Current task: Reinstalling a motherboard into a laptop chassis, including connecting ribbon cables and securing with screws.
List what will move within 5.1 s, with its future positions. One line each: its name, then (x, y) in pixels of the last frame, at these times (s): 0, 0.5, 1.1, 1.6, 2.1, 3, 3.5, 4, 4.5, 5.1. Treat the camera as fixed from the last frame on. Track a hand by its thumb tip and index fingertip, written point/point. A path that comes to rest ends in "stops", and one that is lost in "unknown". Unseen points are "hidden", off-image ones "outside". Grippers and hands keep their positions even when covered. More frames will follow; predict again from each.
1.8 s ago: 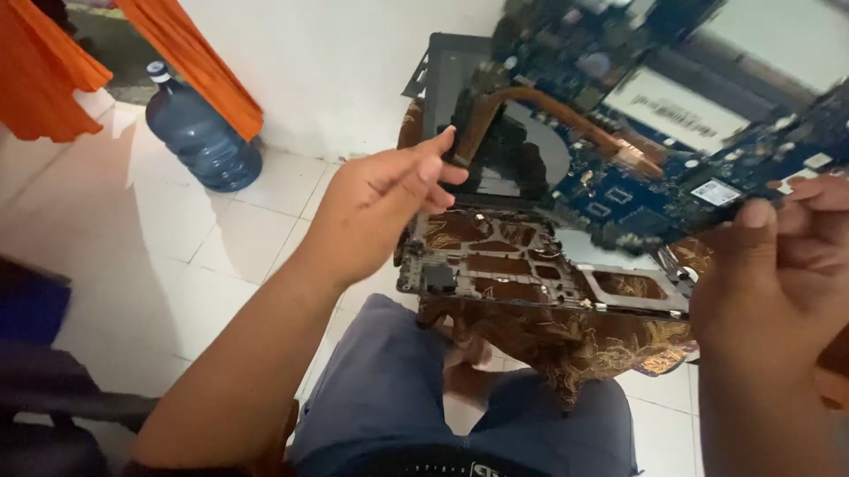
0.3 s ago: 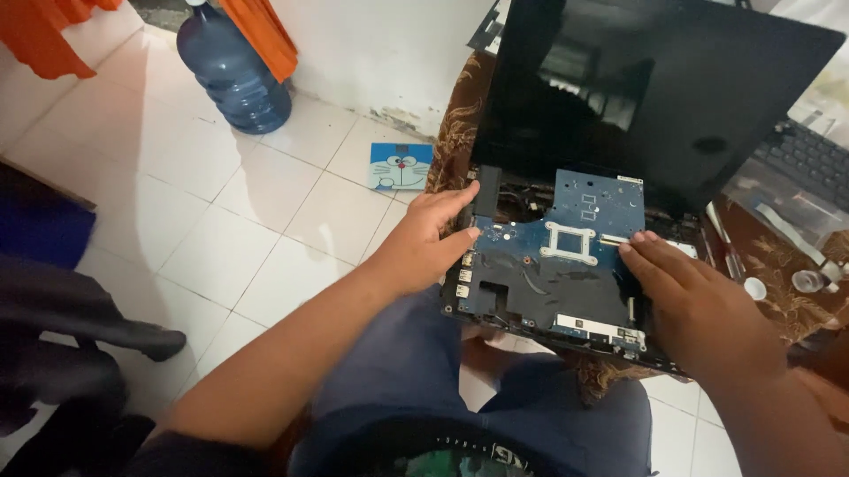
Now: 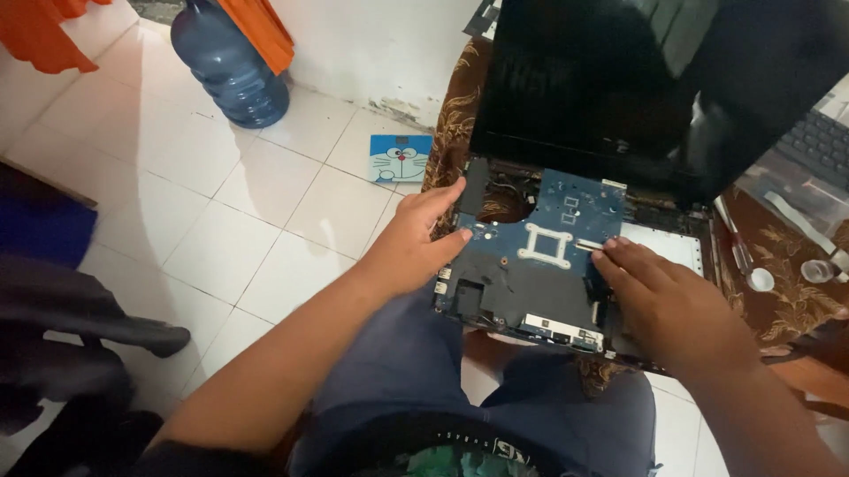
left hand: (465, 230)/(462, 179) (466, 251)/(459, 193) (464, 255)/(444, 198) (466, 261)/(476, 252) (469, 263)/(475, 261) (467, 264)/(474, 255) (471, 261)/(450, 216) (574, 357)/(601, 296) (574, 350)/(592, 307) (577, 348)/(600, 307)
right hand: (637, 335)/(595, 255) (629, 315)/(594, 255) (607, 293)/(593, 261) (576, 296)/(591, 262) (476, 333)/(474, 293) (530, 312)/(525, 286) (609, 351)/(616, 328) (638, 363)/(637, 346) (636, 368)/(637, 364) (609, 365)/(615, 358)

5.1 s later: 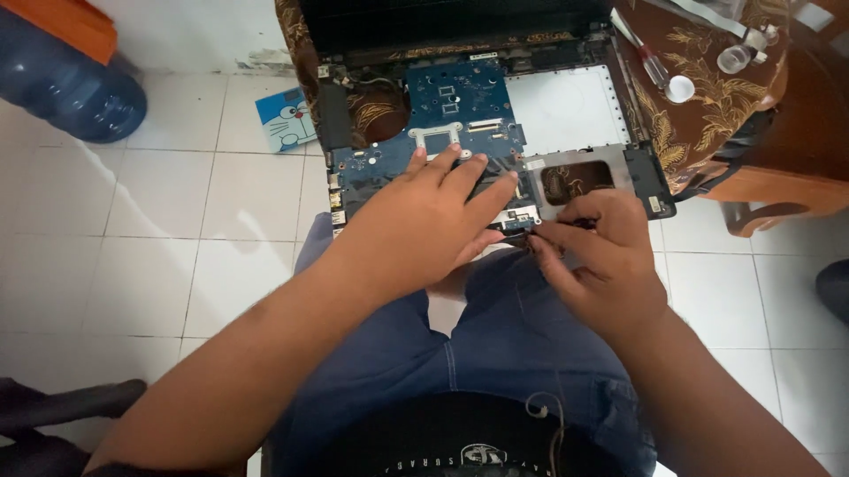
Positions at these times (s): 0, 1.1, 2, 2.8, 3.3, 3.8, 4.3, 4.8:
left hand: (498, 236)/(505, 181) (492, 237)/(504, 190) (489, 241)/(509, 190) (490, 231)/(507, 185) (491, 237)/(506, 186) (495, 269)/(506, 189) (479, 238)/(507, 188) (506, 236)/(502, 189)
right hand: (534, 240)/(538, 230) (533, 229)/(531, 226) (529, 234)/(526, 225) (533, 229)/(530, 226) (530, 230)/(526, 226) (530, 229)/(527, 228) (528, 223)/(533, 220) (558, 230)/(559, 222)

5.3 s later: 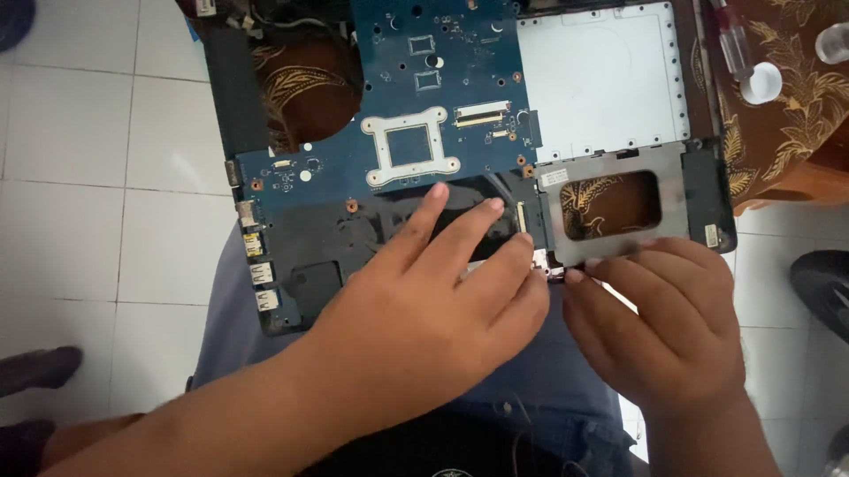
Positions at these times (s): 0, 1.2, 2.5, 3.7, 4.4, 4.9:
left hand: (516, 296)/(527, 288) (480, 286)/(498, 223) (484, 303)/(483, 302) (507, 294)/(493, 305) (508, 291)/(495, 307) (497, 300)/(485, 311)
right hand: (567, 281)/(577, 288) (516, 303)/(524, 300) (515, 295)/(542, 303) (528, 293)/(543, 302) (528, 296)/(533, 294) (488, 202)/(488, 111)

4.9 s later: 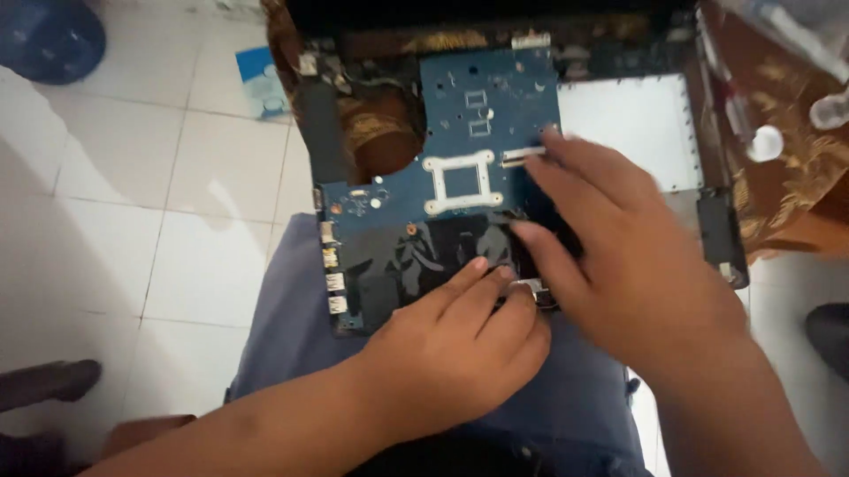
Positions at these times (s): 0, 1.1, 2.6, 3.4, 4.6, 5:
blue laptop motherboard: (459, 199) (456, 205) (450, 214) (452, 212) (442, 216) (447, 209)
left hand: (536, 317)/(524, 327) (339, 241)/(371, 203) (335, 240)/(365, 248) (350, 260)/(378, 281) (343, 222)/(343, 274) (365, 253)/(391, 226)
right hand: (528, 234)/(530, 160) (462, 180)/(484, 57) (474, 171)/(514, 87) (473, 168)/(511, 87) (370, 289)/(355, 228) (363, 296)/(360, 217)

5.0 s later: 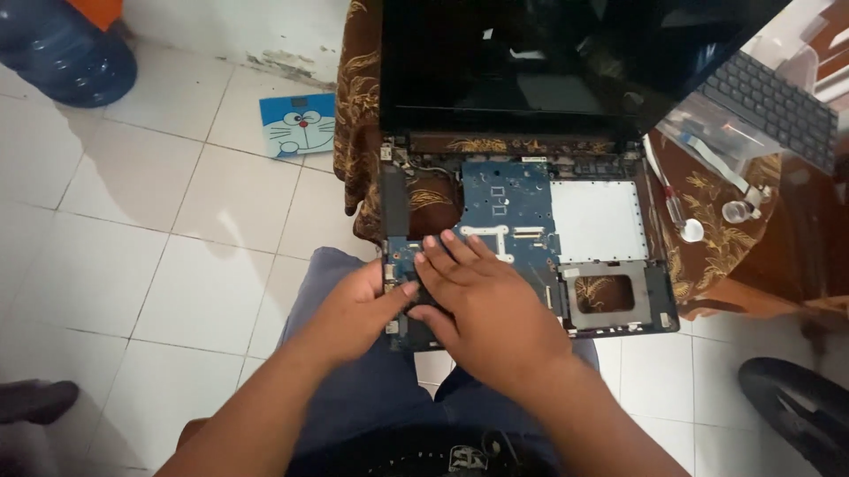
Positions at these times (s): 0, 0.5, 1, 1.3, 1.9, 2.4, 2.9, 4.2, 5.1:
blue laptop motherboard: (480, 256) (481, 255) (485, 256) (485, 256) (487, 256) (480, 249) (491, 245) (498, 249) (481, 233)
small clear screw jar: (734, 212) (734, 212) (734, 212) (734, 212) (734, 212) (734, 212) (734, 212) (734, 229) (684, 264)
left hand: (415, 283)/(431, 265) (413, 280)/(428, 273) (415, 282)/(430, 282) (416, 280)/(432, 280) (418, 282)/(431, 277) (386, 251)/(402, 239) (530, 294)/(520, 240) (538, 262)/(530, 224) (495, 283)/(502, 233)
right hand: (415, 314)/(417, 256) (435, 353)/(430, 307) (435, 341)/(433, 311) (591, 238)/(570, 227) (581, 250)/(547, 209) (531, 233)/(540, 207) (526, 233)/(541, 198) (729, 228)/(725, 228) (687, 279)/(714, 258)

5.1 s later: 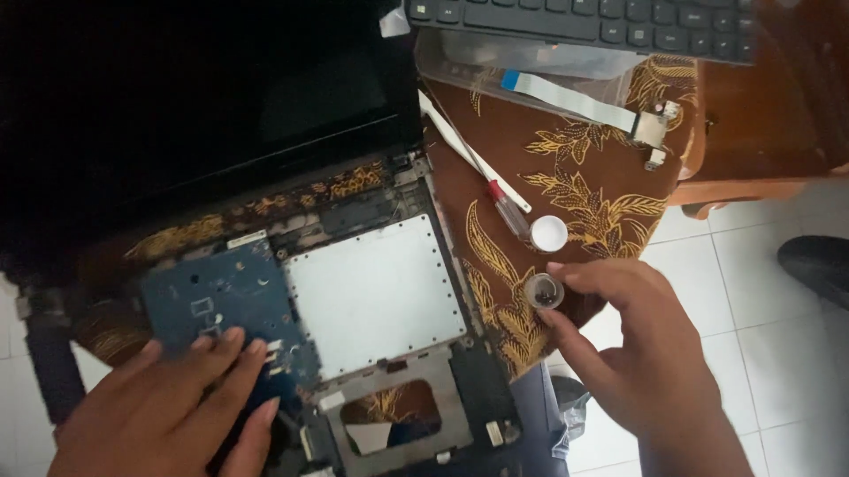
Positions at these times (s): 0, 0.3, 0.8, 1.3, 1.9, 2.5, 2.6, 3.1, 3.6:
blue laptop motherboard: (223, 364) (214, 366) (213, 363) (206, 366) (215, 359) (222, 370) (223, 371) (223, 375) (220, 380)
left hand: (273, 417)/(266, 343) (262, 430)/(265, 345) (262, 428)/(260, 342) (250, 435)/(251, 348) (260, 416)/(251, 343) (268, 418)/(261, 348) stops
right hand: (546, 317)/(569, 282) (542, 318)/(572, 285) (542, 312)/(559, 304) (534, 314)/(556, 302) (537, 312)/(552, 287) (539, 317)/(547, 295) (559, 316)/(549, 291) (621, 302)/(580, 278) (539, 232)/(534, 227)

